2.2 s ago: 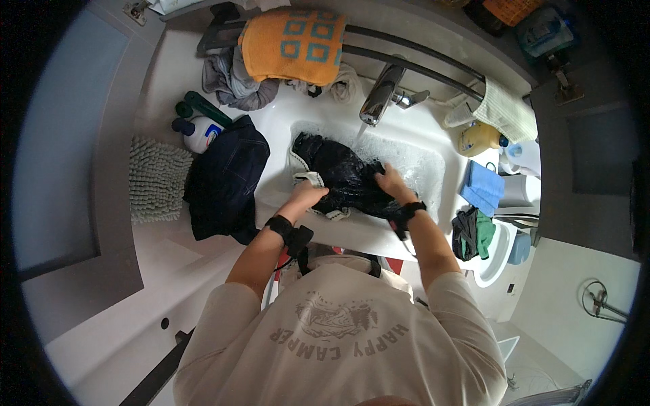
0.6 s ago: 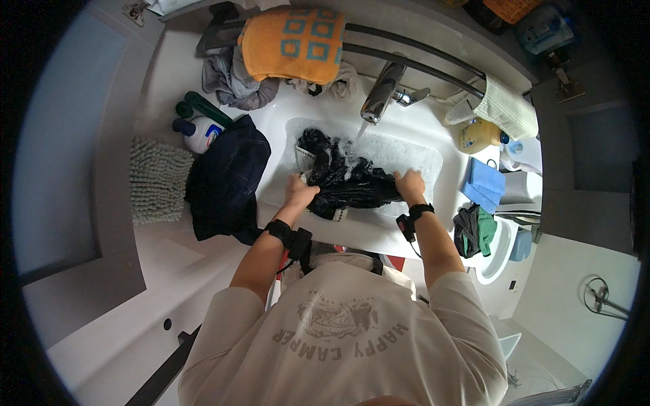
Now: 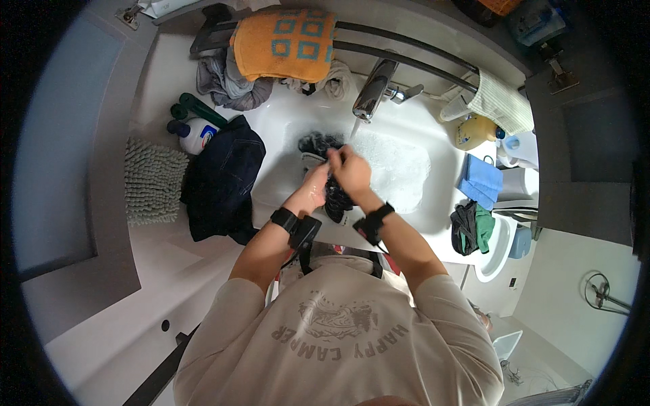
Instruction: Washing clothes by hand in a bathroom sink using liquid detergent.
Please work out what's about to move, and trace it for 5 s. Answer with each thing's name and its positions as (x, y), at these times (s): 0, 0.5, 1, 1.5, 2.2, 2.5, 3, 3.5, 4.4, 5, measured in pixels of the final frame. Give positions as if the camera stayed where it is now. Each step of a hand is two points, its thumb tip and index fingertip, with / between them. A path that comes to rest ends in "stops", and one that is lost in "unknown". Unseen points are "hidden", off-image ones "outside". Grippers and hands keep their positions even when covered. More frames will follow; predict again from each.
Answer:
black garment with white trim: (331, 175) (355, 163) (357, 180) (354, 177) (355, 181) (351, 152) (363, 182) stops
yellow detergent bottle with blue cap: (476, 132) (476, 132) (476, 132) (476, 132) (476, 132) (476, 132) (476, 132) (481, 128) (477, 132) (454, 143)
left hand: (330, 157)/(339, 162) (320, 143)/(331, 142) (312, 184)/(300, 159) (330, 161)/(338, 169) (339, 151)/(344, 154) (286, 123)/(284, 134) (299, 188)/(299, 159) (320, 214)/(322, 213) (319, 198)/(315, 186) (317, 198)/(314, 185)
right hand: (333, 151)/(341, 155) (400, 137)/(401, 145) (377, 175)/(393, 155) (345, 166)/(343, 163) (366, 142)/(370, 150) (434, 142)/(438, 150) (448, 170)/(440, 169) (483, 125)/(471, 118) (470, 144)/(485, 124) (472, 143)/(458, 138)

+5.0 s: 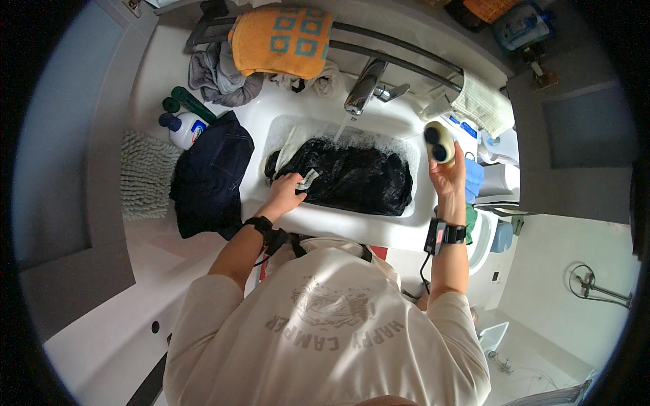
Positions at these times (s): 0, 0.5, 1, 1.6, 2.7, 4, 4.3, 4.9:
black garment with white trim: (349, 177) (347, 177) (342, 174) (323, 163) (357, 161) (315, 147) (314, 148) (308, 149)
yellow detergent bottle with blue cap: (440, 142) (467, 132) (461, 132) stops
left hand: (304, 195)/(301, 182) (300, 187)/(299, 177) (324, 167)/(312, 157) (329, 155)/(343, 159) (305, 155)/(311, 161) (329, 154)/(350, 162) (339, 162)/(347, 159) (333, 164)/(339, 164)
right hand: (456, 142)/(443, 137) (464, 135)/(455, 125) (364, 178)/(367, 167) (335, 150)/(337, 158) (436, 143)/(426, 138) (336, 167)/(343, 165) (348, 147)/(354, 151) (333, 157)/(336, 165)

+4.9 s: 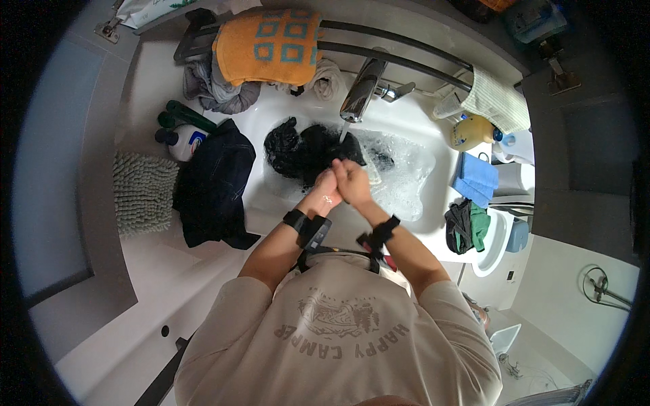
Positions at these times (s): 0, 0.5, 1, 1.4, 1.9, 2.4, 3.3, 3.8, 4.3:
black garment with white trim: (315, 153) (325, 159) (330, 158) (329, 159) (337, 167) (335, 165) (310, 157) (310, 161) (303, 161)
left hand: (342, 168)/(348, 168) (334, 172)/(342, 184) (338, 166)/(348, 163) (349, 171)/(352, 171) (308, 162)/(316, 165) (309, 161)/(298, 162) (331, 169)/(339, 169) (325, 179)/(328, 175) (298, 163)/(308, 165)
right hand: (340, 162)/(344, 170) (355, 173)/(376, 156) (352, 154)/(358, 148) (370, 151)/(377, 149) (371, 193)/(372, 174) (365, 189)/(373, 171) (332, 162)/(338, 168) (330, 161)/(335, 168) (306, 186)/(308, 176)

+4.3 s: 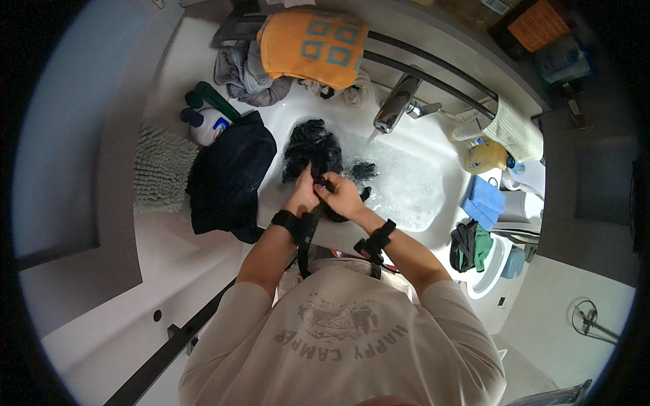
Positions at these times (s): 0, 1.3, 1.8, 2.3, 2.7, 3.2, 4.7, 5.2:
black garment with white trim: (320, 162) (355, 168) (351, 172) (348, 177) (344, 170) (350, 179) (365, 185) (360, 183)
left hand: (314, 165)/(323, 167) (321, 177)/(330, 161) (333, 188)/(347, 175) (332, 165)/(319, 151) (332, 155)/(336, 164) (343, 161)/(355, 164) (353, 166)/(363, 169) (338, 187)/(332, 164)
right hand: (321, 188)/(323, 178) (413, 172)/(409, 155) (370, 195)/(357, 177) (378, 179)/(394, 158) (349, 182)/(347, 173) (349, 164)/(354, 162) (359, 162)/(369, 163) (385, 199)/(393, 169)

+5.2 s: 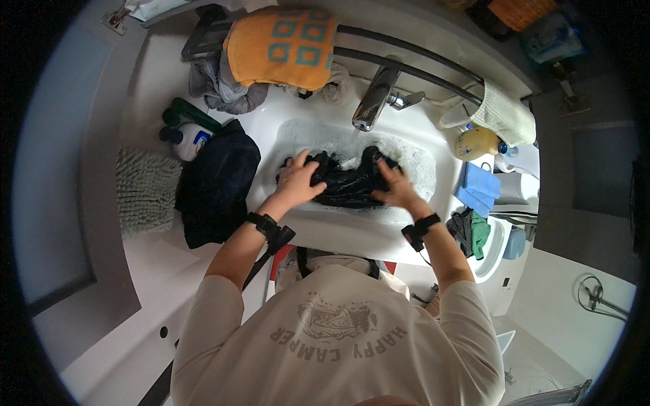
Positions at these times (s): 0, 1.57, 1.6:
left hand: (325, 188)/(317, 164) (340, 180)/(336, 141) (344, 179)/(341, 138)
right hand: (375, 194)/(380, 163) (389, 157)/(382, 140) (393, 155)/(385, 136)

